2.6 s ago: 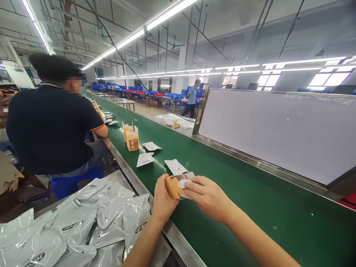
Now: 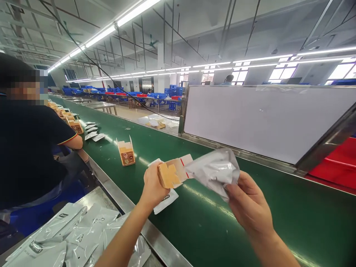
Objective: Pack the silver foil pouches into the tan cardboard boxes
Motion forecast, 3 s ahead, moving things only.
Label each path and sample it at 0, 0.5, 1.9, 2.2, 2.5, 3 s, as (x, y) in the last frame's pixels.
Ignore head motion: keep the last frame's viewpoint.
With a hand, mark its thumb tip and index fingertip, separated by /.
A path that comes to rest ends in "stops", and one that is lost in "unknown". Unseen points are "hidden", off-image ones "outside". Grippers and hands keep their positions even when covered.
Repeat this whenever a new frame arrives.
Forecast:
tan cardboard box: (172, 174) (193, 214) hidden hidden hidden hidden
silver foil pouch: (215, 171) (222, 206) hidden hidden hidden hidden
tan cardboard box: (126, 153) (126, 153) (126, 153) (153, 168) (184, 183) (227, 263)
silver foil pouch: (166, 200) (166, 200) (166, 200) (209, 233) (250, 237) hidden
left hand: (168, 184)/(162, 164) (189, 210)/(174, 189) (145, 174)/(126, 157) (155, 176)/(145, 163) (170, 192)/(163, 173) (189, 230)/(191, 208)
right hand: (226, 182)/(220, 174) (243, 212)/(232, 212) (247, 247)/(238, 219) (217, 237)/(215, 222) (257, 240)/(249, 231) (230, 255)/(208, 236)

